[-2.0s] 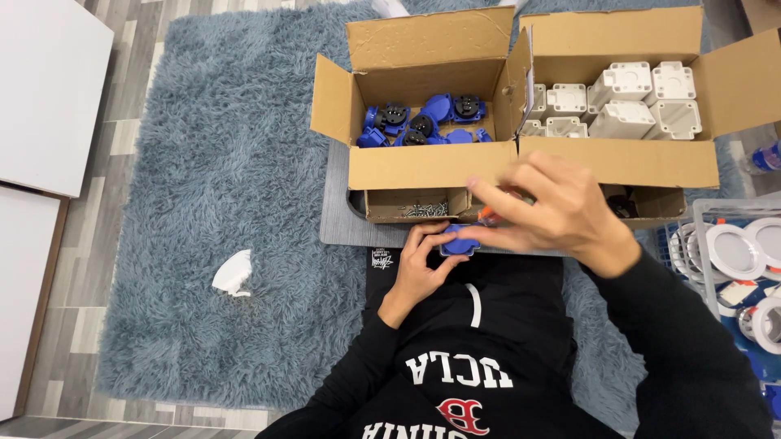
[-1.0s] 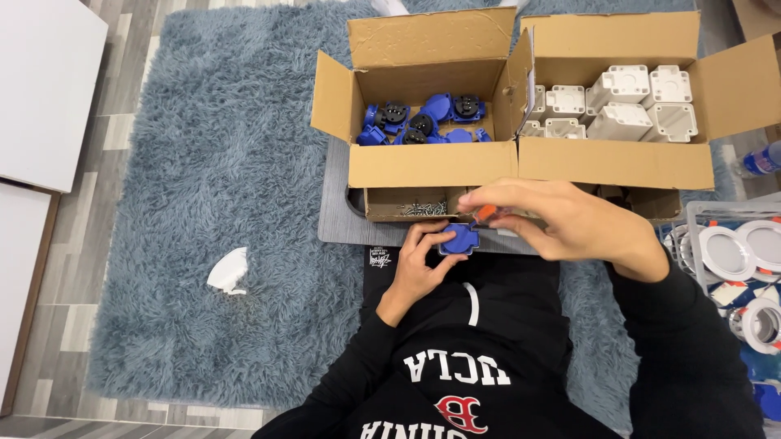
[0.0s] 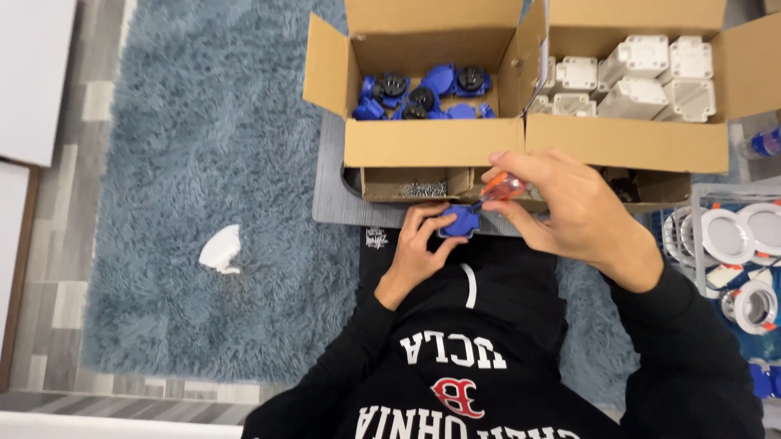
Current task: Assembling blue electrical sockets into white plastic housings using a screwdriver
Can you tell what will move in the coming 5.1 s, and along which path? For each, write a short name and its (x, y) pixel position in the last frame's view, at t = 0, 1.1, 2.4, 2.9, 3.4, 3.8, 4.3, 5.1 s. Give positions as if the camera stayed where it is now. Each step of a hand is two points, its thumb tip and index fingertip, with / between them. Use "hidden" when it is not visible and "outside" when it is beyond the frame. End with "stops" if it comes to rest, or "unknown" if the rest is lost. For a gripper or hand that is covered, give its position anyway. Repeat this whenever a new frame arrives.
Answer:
orange-handled screwdriver: (495, 189) (480, 184) (517, 248) (513, 244) (521, 249) (571, 239) (534, 205) (508, 206)
small metal screw: hidden hidden (401, 248) (400, 245) (412, 244) (469, 244) hidden hidden
left hand: (467, 238)/(456, 215) (465, 237)/(461, 220) (398, 245)/(401, 236) (397, 246)/(397, 238) (408, 242)/(411, 239) (460, 268)/(452, 226) (468, 231)/(462, 206) (466, 230)/(460, 206)
right hand: (487, 205)/(491, 155) (481, 194)/(488, 166) (566, 252)/(588, 233) (560, 249)/(581, 230) (562, 254)/(598, 234) (608, 240)/(673, 219) (553, 212)/(596, 176) (487, 208)/(509, 164)

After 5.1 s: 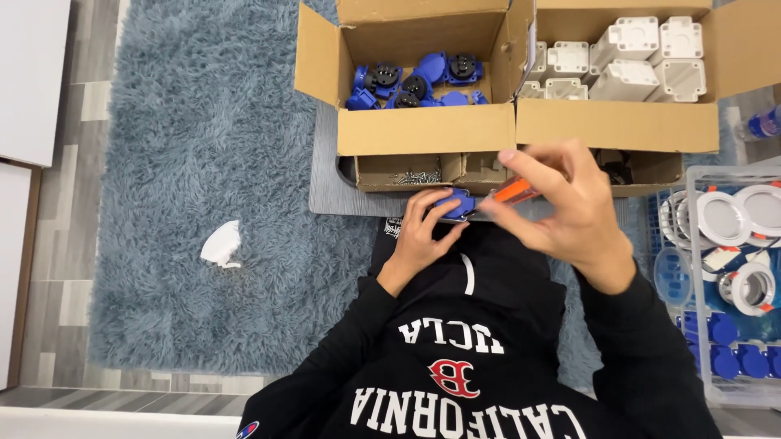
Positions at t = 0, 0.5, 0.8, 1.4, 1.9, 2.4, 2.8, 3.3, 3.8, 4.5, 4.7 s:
orange-handled screwdriver: (505, 194) (501, 191) (501, 188) (500, 180) (499, 197) (501, 189) (489, 200) (494, 195) (489, 195) (490, 204) (479, 202)
right hand: (485, 198)/(506, 151) (489, 199)/(490, 150) (470, 195)/(492, 145) (475, 188)/(486, 142) (504, 208)/(481, 159) (469, 192)/(488, 144) (486, 210)/(473, 166) (480, 211)/(469, 158) (470, 199)/(472, 164) (489, 214)/(466, 183) (469, 210)/(458, 178)

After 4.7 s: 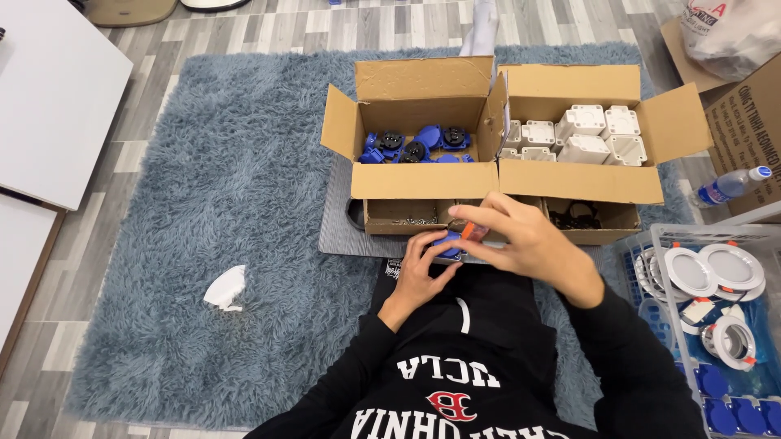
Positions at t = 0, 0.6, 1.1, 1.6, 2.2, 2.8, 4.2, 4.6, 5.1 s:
orange-handled screwdriver: (471, 232) (477, 228) (486, 232) (491, 219) (465, 218) (521, 244) (533, 272) (528, 270) (526, 266)
small metal screw: hidden hidden hidden hidden hidden (425, 220) (421, 261) (421, 262) (423, 279)
left hand: (462, 263)/(455, 241) (462, 263)/(455, 242) (459, 265)/(453, 244) (458, 267)/(451, 246) (460, 268)/(455, 245) (437, 266)/(423, 236) (417, 265)/(421, 257) (415, 267)/(419, 259) (426, 280)/(430, 273)
right hand: (462, 241)/(453, 210) (476, 240)/(464, 202) (472, 238)/(478, 195) (493, 226)/(524, 204) (456, 224)/(471, 206) (542, 252)/(574, 247) (569, 277)/(600, 264) (558, 274)/(590, 265) (560, 260)/(580, 244)

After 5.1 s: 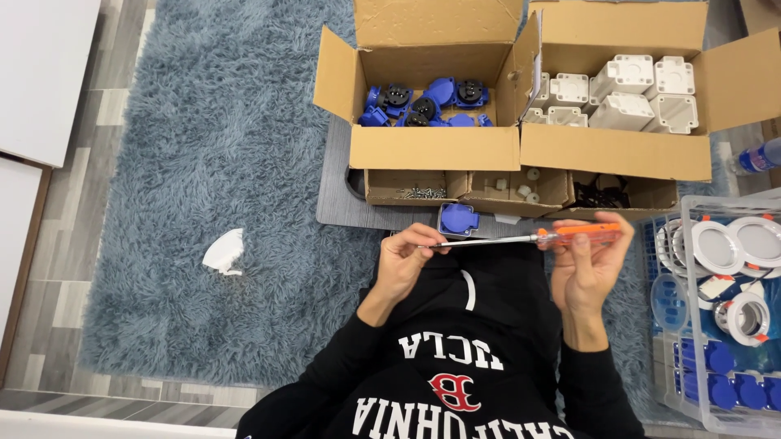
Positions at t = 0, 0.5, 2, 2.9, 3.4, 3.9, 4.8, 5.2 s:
orange-handled screwdriver: (543, 237) (478, 258) (450, 216) (453, 220) (463, 221) (471, 235) (476, 226) (477, 223)
left hand: (432, 248)/(436, 240) (472, 275)/(477, 240) (461, 223)/(463, 191) (473, 241)/(467, 202) (453, 215)/(483, 201) (464, 226)/(493, 214) (471, 218)/(498, 198) (475, 220)/(499, 200)
right hand: (582, 234)/(608, 215) (458, 272)/(483, 237) (459, 240)/(478, 218) stops

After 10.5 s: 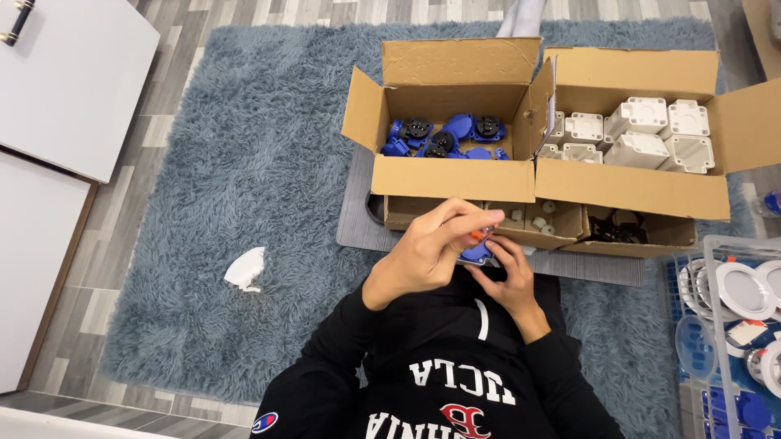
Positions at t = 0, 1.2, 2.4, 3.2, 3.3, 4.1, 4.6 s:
orange-handled screwdriver: (477, 234) (397, 199) (424, 215) (420, 252) (421, 253) (428, 257) (381, 245)
left hand: (475, 234)/(499, 212) (419, 210)/(373, 190) (443, 221)/(416, 207) (427, 271)/(373, 232) (427, 270)/(371, 230) (437, 274)/(380, 231) (398, 258)/(326, 228)
right hand: (469, 263)/(488, 241) (468, 266)/(488, 244) (466, 269)/(485, 246) (490, 276)/(491, 264) (489, 278)/(494, 264) (495, 279)/(508, 273) (462, 264)/(478, 250)

